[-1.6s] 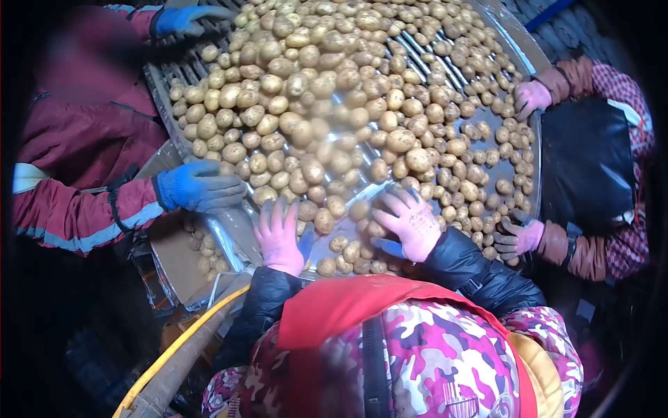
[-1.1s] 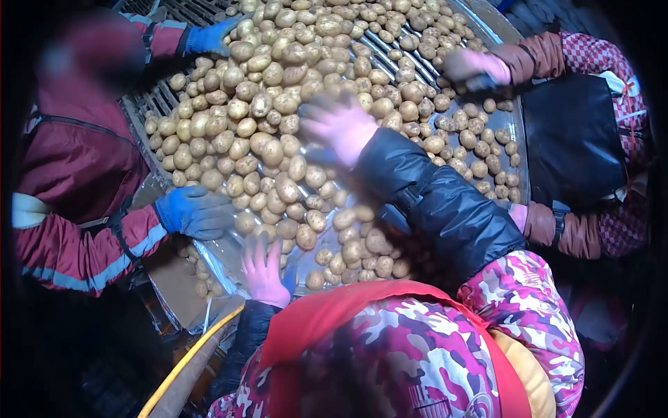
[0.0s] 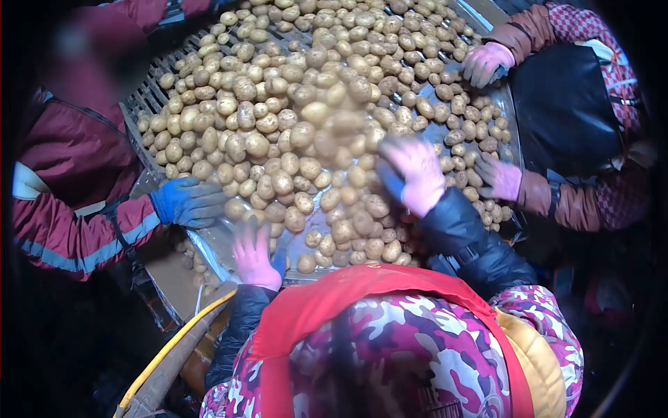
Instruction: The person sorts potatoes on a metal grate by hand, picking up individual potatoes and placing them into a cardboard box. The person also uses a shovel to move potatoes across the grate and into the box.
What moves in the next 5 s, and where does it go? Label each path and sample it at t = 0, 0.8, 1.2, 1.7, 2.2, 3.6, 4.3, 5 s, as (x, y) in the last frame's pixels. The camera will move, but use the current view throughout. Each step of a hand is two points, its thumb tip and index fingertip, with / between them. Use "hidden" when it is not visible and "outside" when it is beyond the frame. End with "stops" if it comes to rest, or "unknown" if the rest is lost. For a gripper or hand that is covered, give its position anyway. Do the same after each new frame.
small yellow potato: hidden hidden (317, 182) (288, 255) (278, 258) hidden hidden hidden
small dark potato: hidden hidden hidden (296, 97) (273, 246) hidden hidden hidden
left hand: (279, 247)/(267, 223) (285, 251)/(273, 228) (287, 241)/(291, 211) (291, 244)/(301, 233) (266, 246)/(273, 221) (238, 331)/(237, 326) (282, 245)/(270, 224) (281, 255)/(272, 229)
right hand: (384, 169)/(382, 143) (388, 118)/(378, 110) (322, 180)/(314, 157) (290, 110)/(295, 98) (286, 247)/(249, 222) (297, 244)/(274, 229) (416, 138)/(433, 117) (342, 53)/(350, 27)

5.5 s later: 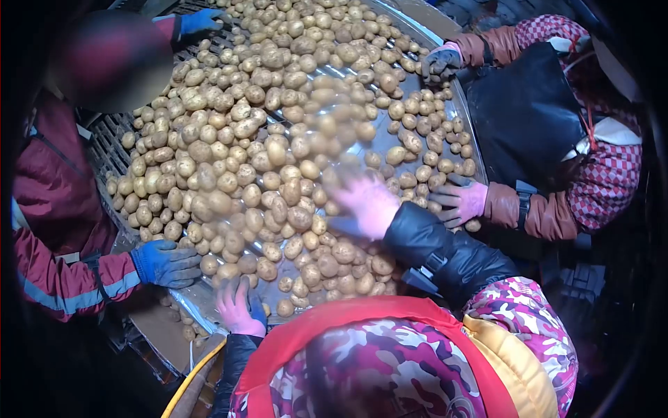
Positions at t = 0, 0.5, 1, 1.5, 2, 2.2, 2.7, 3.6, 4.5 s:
left hand: (253, 296)/(245, 279) (253, 294)/(246, 280) (261, 293)/(271, 272) (256, 310)/(250, 296) (251, 301)/(243, 288) (200, 275)/(182, 261) (250, 273)/(249, 259) (273, 283)/(276, 269) (277, 281)/(280, 268)
right hand: (338, 215)/(329, 186) (391, 123)/(391, 120) (284, 304)/(263, 283) (332, 159)/(338, 143) (181, 260)/(162, 247) (209, 235)/(203, 227) (249, 142)/(242, 139) (247, 143)/(243, 138) (220, 165)/(220, 161)

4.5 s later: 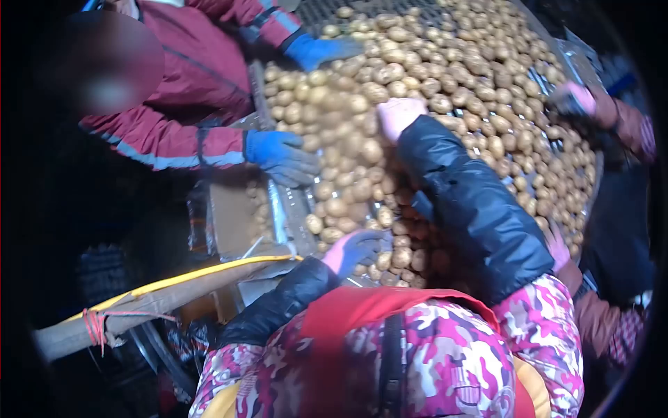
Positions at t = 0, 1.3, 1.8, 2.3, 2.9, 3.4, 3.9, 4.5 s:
small pale potato: hidden (338, 281) (337, 270) (309, 301) hidden hidden hidden hidden
large round yellow potato: hidden hidden hidden hidden (381, 223) (317, 277) (273, 292) (243, 300)
left hand: (376, 247)/(383, 237) (337, 250)/(359, 237) (334, 246)/(353, 228) (317, 303)/(322, 278) (367, 259)/(356, 221) (316, 274)/(324, 259) (261, 280)/(274, 279) (227, 298)/(234, 291)
right hand: (388, 123)/(390, 119) (441, 153)/(445, 146) (352, 275)/(353, 255) (386, 234)/(388, 214) (385, 210)/(369, 221) (424, 205)/(425, 179) (432, 203)/(434, 178) (439, 202)/(439, 176)

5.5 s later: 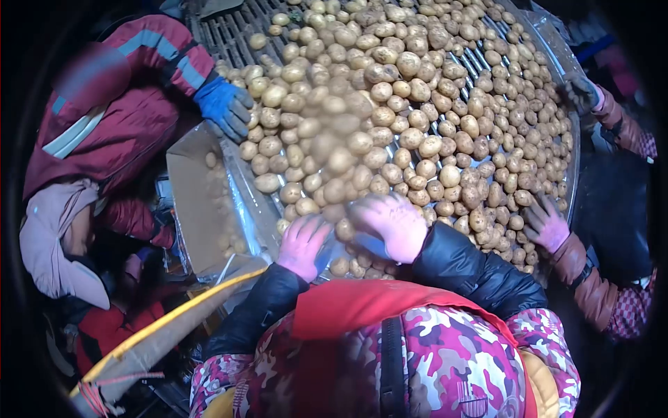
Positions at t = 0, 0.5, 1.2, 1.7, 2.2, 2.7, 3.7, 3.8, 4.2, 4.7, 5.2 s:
medium tan potato: hidden hidden hidden hidden hidden hidden (318, 266) (324, 276) (213, 324) hidden hidden
left hand: (323, 248)/(328, 225) (325, 249)/(327, 226) (324, 249)/(327, 227) (323, 249)/(328, 227) (324, 249)/(326, 226) (336, 257)/(340, 237) (316, 254)/(337, 259) (316, 268)/(335, 270) (201, 326)/(213, 321) (331, 268)/(328, 248) (325, 245)/(325, 227)
right hand: (362, 239)/(355, 210) (370, 104)/(355, 72) (461, 167)/(481, 142) (387, 108)/(378, 97) (401, 126)/(401, 115) (314, 101)/(312, 93) (319, 278)/(298, 259) (323, 272)/(304, 252) (368, 220)/(357, 193) (369, 246)/(358, 224) (378, 154)/(372, 129)

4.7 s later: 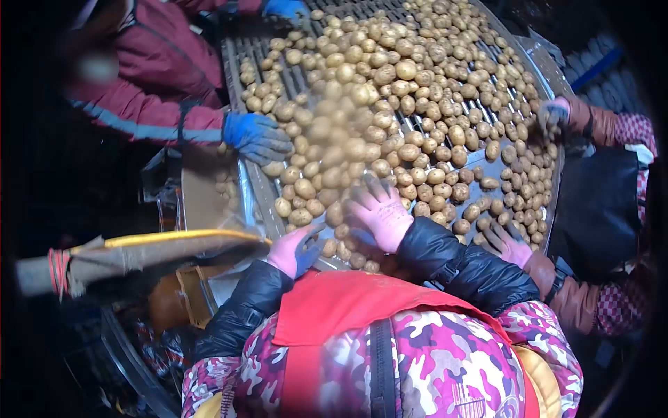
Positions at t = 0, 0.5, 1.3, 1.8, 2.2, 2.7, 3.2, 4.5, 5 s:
left hand: (319, 246)/(319, 226) (316, 226)/(318, 208) (315, 226)/(317, 206) (318, 222)/(317, 206) (318, 225)/(317, 209) (314, 226)/(315, 208) (315, 228)/(316, 209) (316, 225)/(316, 208) (319, 224)/(334, 225)
right hand: (358, 226)/(349, 202) (373, 144)/(370, 123) (369, 215)/(364, 197) (451, 212)/(469, 195) (426, 213)/(428, 190) (388, 145)/(387, 138) (419, 178)/(426, 172) (378, 207)/(373, 192) (343, 241)/(338, 217)

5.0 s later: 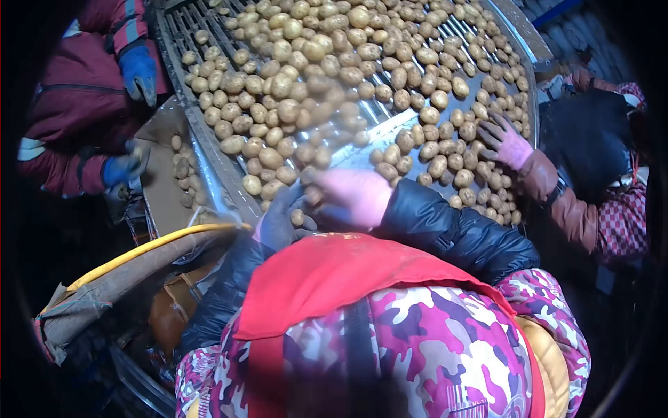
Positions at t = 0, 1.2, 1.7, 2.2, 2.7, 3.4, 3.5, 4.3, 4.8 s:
small round potato: (297, 217) (298, 219) (295, 216) (302, 217) (305, 213) (267, 226) (264, 262) hidden hidden
small brown potato: (313, 194) (302, 205) (301, 203) (305, 201) (304, 198) hidden hidden hidden hidden
left hand: (295, 193)/(312, 190) (280, 181)/(307, 177) (285, 176)/(308, 176) (288, 197)/(296, 180) (276, 180)/(300, 170) (261, 219)/(263, 195) (254, 252)/(260, 232) (293, 213)/(291, 190) (310, 108)/(283, 82)
right hand: (326, 204)/(315, 179) (401, 157)/(392, 144) (336, 149)/(332, 134) (373, 137)/(368, 120) (362, 138)/(368, 116) (340, 218)/(314, 202) (333, 213)/(310, 196) (381, 155)/(377, 127) (420, 235)/(433, 202)

